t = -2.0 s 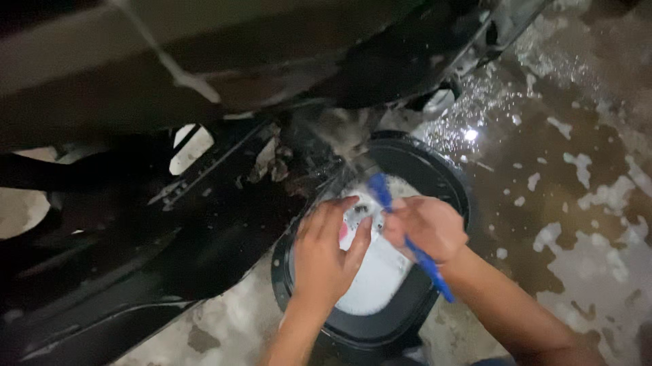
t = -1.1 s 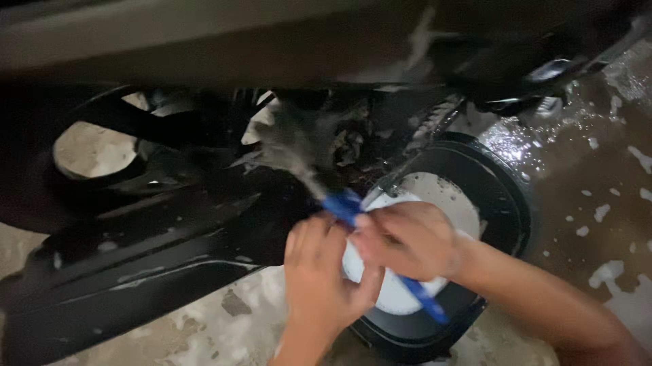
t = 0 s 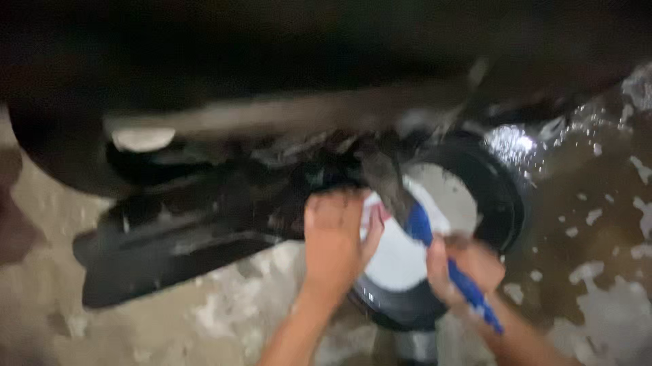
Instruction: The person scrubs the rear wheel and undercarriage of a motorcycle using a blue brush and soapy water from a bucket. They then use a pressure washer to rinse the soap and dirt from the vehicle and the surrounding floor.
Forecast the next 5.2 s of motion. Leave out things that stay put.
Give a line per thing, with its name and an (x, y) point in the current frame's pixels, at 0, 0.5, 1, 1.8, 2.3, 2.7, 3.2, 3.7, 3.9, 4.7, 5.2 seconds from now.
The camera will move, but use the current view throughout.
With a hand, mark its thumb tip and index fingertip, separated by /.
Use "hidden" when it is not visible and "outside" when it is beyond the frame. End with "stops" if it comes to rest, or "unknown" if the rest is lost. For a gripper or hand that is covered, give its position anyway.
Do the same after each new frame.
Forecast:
blue-handled brush: (419, 225) (397, 248) (405, 182) (418, 214) (412, 237) (412, 237) (412, 237) hidden hidden hidden hidden
left hand: (375, 220)/(364, 196) (392, 253)/(386, 232) (282, 254)/(255, 232) (376, 288)/(361, 250) unknown
right hand: (427, 233)/(430, 233) (394, 259)/(401, 259) (378, 244)/(390, 251) (437, 232)/(442, 236) outside unknown

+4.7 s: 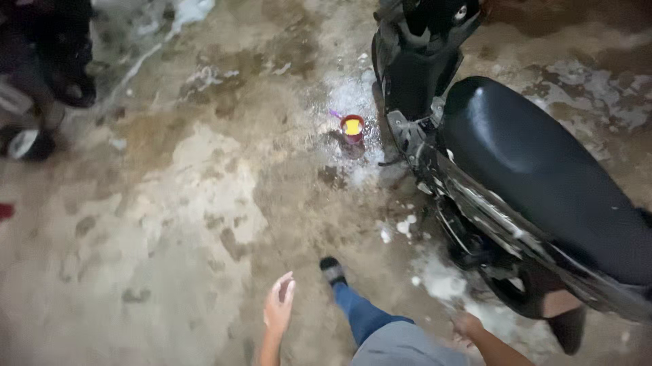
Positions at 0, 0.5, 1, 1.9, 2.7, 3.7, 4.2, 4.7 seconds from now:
grey pump sprayer with turquoise knob and yellow nozzle: hidden hidden (403, 8) (403, 8) (403, 8) (402, 17) (367, 9) outside
left hand: (292, 280)/(290, 272) (205, 172)/(207, 170) (215, 62)/(220, 62) outside outside (404, 2)/(404, 3) outside outside
right hand: (443, 319)/(444, 319) (297, 161)/(302, 158) (295, 128)/(303, 131) outside outside (413, 15)/(412, 23) (371, 13)/(370, 18) outside

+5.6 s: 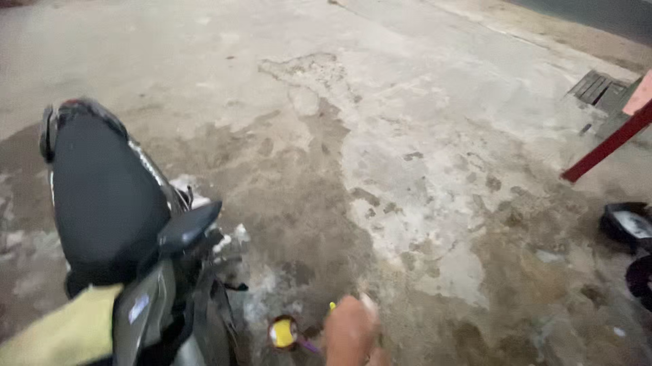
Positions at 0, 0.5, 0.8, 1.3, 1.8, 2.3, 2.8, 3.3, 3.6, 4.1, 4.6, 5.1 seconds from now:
grey pump sprayer with turquoise knob and yellow nozzle: (351, 327) (328, 212) (298, 175) (271, 170) (246, 162) (254, 148) (257, 147) (261, 147) (265, 150) (279, 171) (305, 194) (308, 212)
left hand: (354, 290)/(348, 305) (334, 187)/(330, 196) (286, 154)/(285, 157) (252, 161)/(252, 166) (230, 163)/(235, 167) (248, 149)/(251, 155) (254, 150)/(259, 154) (247, 149)/(253, 152) (252, 150)/(256, 153) (260, 164)/(264, 170) (279, 182)/(277, 189) (282, 204)/(282, 210)
right hand: (344, 333)/(351, 330) (320, 231)/(324, 230) (304, 204)/(314, 200) (272, 173)/(275, 171) (245, 154)/(256, 157) (244, 142)/(256, 145) (254, 139)/(266, 141) (255, 141)/(267, 144) (260, 146)/(272, 149) (278, 167)/(289, 168) (301, 194)/(309, 197) (305, 216)/(312, 218)

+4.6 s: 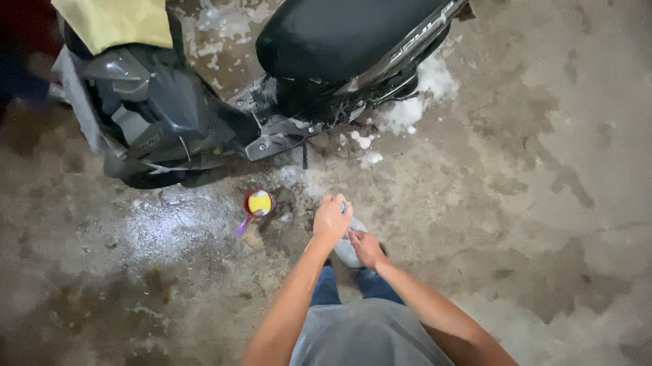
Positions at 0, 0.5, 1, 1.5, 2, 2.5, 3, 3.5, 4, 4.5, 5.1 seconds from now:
grey pump sprayer with turquoise knob and yellow nozzle: (347, 237) (332, 237) (319, 222) (323, 221) (325, 222) (322, 222) (324, 221) (324, 221) (325, 217) (333, 214) (322, 214)
left hand: (351, 204)/(344, 201) (330, 206)/(325, 205) (319, 204)/(313, 205) (335, 211)/(330, 214) (339, 211)/(335, 216) (335, 210)/(328, 217) (338, 209)/(333, 215) (335, 213)/(328, 218) (330, 212)/(326, 212) (323, 214)/(320, 214) (320, 218)/(313, 216)
right hand: (351, 231)/(352, 240) (330, 232)/(333, 239) (318, 226)/(318, 230) (326, 223)/(322, 221) (321, 227)/(323, 225) (319, 226)/(323, 222) (320, 220)/(321, 219) (317, 228)/(320, 224) (326, 219)/(325, 224) (335, 219)/(328, 223) (323, 223)/(321, 223)

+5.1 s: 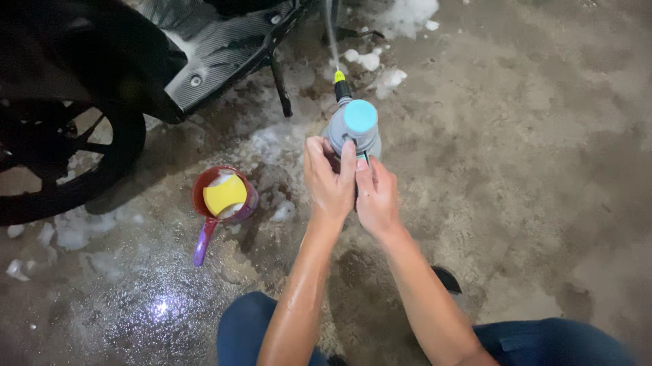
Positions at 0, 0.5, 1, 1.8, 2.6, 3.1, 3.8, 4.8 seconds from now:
grey pump sprayer with turquoise knob and yellow nozzle: (352, 135) (341, 137) (373, 130) (351, 148) (406, 147) (406, 146) (408, 152) (402, 136)
left hand: (352, 142)/(332, 149) (344, 148)/(321, 151) (374, 140)/(352, 143) (351, 147)/(334, 154) (416, 153)/(385, 149) (414, 153)/(384, 150) (419, 161)/(387, 153) (417, 153)/(385, 144)
right hand: (362, 160)/(355, 169) (354, 165)/(345, 172) (380, 159)/(369, 168) (359, 164)/(356, 174) (407, 172)/(395, 174) (406, 169)/(394, 170) (409, 170)/(394, 168) (400, 160)/(393, 165)

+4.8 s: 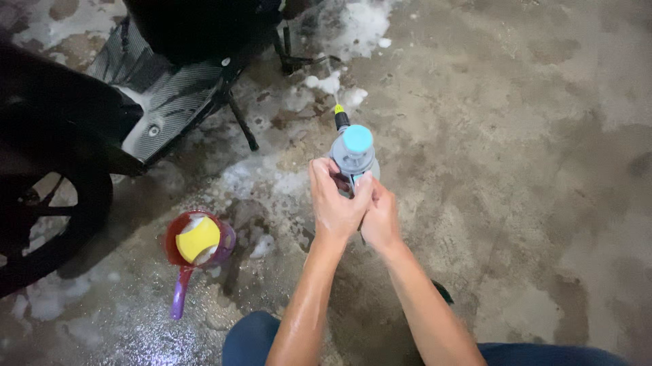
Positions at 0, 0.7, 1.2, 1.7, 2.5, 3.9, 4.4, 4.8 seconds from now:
grey pump sprayer with turquoise knob and yellow nozzle: (354, 161) (369, 103) outside outside outside hidden hidden hidden
left hand: (369, 176)/(337, 171) (390, 90)/(340, 92) unknown
right hand: (359, 183)/(353, 189) (381, 144)/(366, 145) outside/(478, 39) outside/(512, 48) outside unknown

